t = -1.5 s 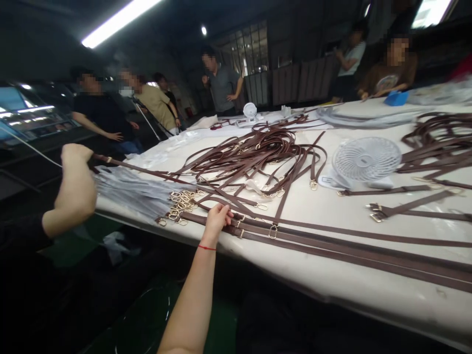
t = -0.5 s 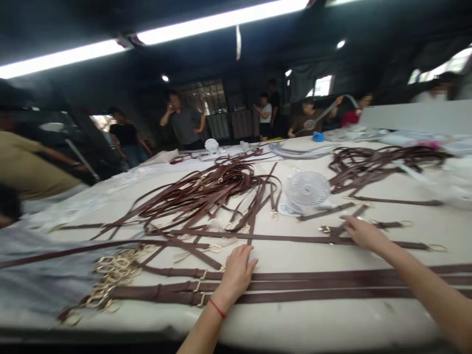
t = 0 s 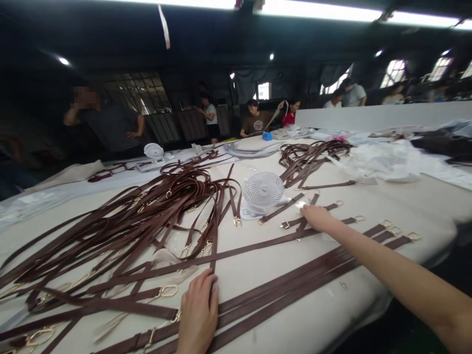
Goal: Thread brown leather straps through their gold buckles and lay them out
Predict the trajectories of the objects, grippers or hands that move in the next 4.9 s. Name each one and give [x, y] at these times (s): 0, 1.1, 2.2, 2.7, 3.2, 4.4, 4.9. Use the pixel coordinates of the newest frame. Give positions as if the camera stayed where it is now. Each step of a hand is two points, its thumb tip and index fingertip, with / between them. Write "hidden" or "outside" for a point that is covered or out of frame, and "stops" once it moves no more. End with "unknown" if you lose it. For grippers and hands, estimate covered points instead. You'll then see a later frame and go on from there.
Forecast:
short brown strap with gold buckle: hidden hidden hidden [321, 183] [334, 194] [264, 281] [242, 281]
bunch of short brown buckle straps: [306, 219] [294, 208] [333, 197] stops
right hand: [308, 215]/[302, 215] [289, 217]/[278, 211] [320, 196]/[320, 191] [313, 186]/[309, 185] [323, 196]/[312, 191] [304, 293]/[292, 285] [263, 293]/[255, 297]

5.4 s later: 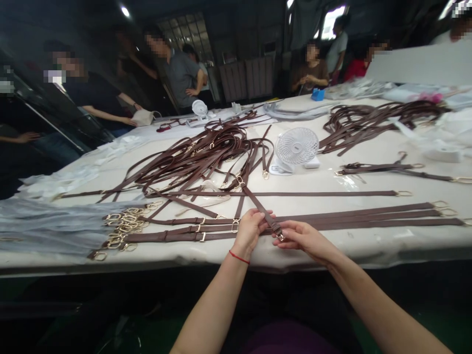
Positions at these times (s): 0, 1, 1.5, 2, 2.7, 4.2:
short brown strap with gold buckle: [260, 206] [255, 208] [249, 205] [241, 201] [236, 200] [244, 188]
long brown strap with gold clasp: [310, 194] [310, 194] [318, 198] [324, 192] [324, 204] [350, 209]
left hand: [266, 213]/[265, 211] [275, 234]/[271, 233] [264, 226]/[260, 226] [254, 218]/[248, 217] [246, 217]/[244, 217] [248, 203]/[253, 205]
right hand: [280, 230]/[275, 227] [303, 195]/[300, 190] [316, 198]/[315, 199] [305, 187]/[302, 187] [293, 212]/[292, 214] [282, 215]/[279, 215]

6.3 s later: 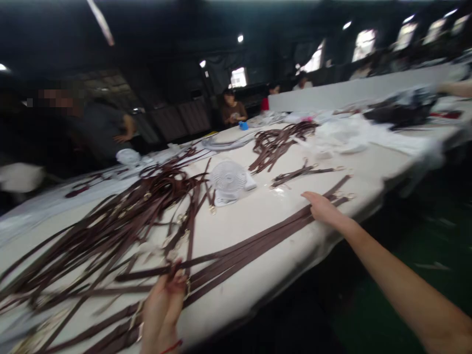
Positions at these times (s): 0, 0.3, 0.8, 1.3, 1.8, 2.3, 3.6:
short brown strap with gold buckle: [176, 241] [182, 247] [178, 249] [181, 250] [186, 254] [187, 254] [186, 258]
long brown strap with gold clasp: [251, 239] [271, 227] [260, 241] [265, 240] stops
left hand: [174, 270]/[174, 267] [192, 257]/[195, 262] [188, 264]/[194, 265] [195, 261]/[199, 264] [203, 262]/[204, 264] [206, 266]/[205, 266] [198, 267]/[201, 261]
right hand: [312, 206]/[300, 197] [245, 243]/[237, 239] [206, 268]/[202, 266] [216, 262]/[219, 266] [195, 258]/[200, 257] [197, 260]/[202, 260] [214, 271]/[227, 286]

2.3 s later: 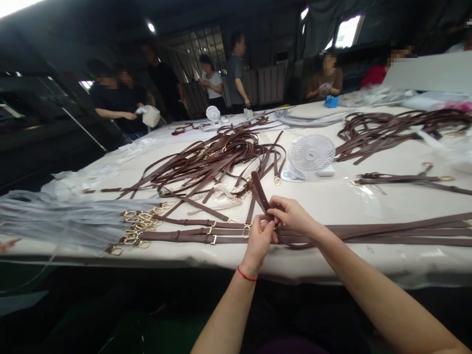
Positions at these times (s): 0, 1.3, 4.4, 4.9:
short brown strap with gold buckle: [260, 203] [260, 205] [242, 203] [247, 210]
long brown strap with gold clasp: [350, 229] [355, 228] [271, 231] [272, 233]
left hand: [274, 219]/[270, 219] [270, 217]/[270, 214] [246, 204]/[250, 204] [258, 215]/[258, 212]
right hand: [269, 211]/[272, 213] [282, 227]/[289, 245] unknown

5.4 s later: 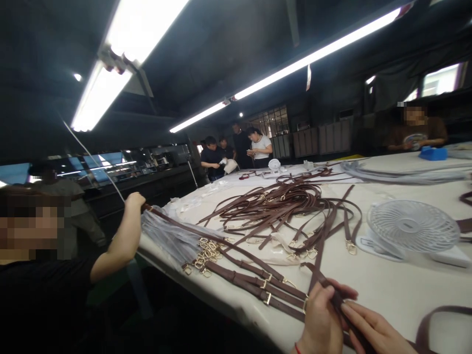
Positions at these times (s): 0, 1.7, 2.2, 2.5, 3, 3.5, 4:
short brown strap with gold buckle: [324, 283] [237, 269] [229, 273] [225, 269] stops
long brown strap with gold clasp: [361, 340] [457, 333] [356, 302] stops
left hand: [329, 283]/[335, 285] [230, 254]/[232, 254] [218, 258]/[218, 263] [239, 250]/[242, 254] [270, 243]/[271, 243] [281, 224]/[274, 220] [309, 234]/[314, 233]

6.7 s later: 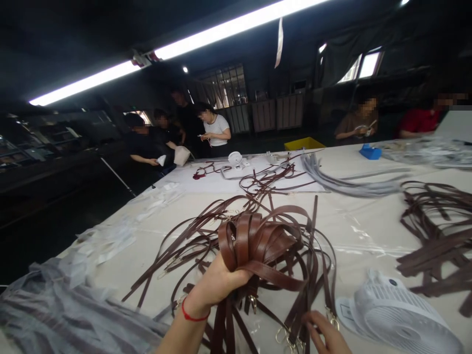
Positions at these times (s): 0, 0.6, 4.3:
left hand: [254, 267]/[259, 246] [258, 256]/[253, 254] unknown

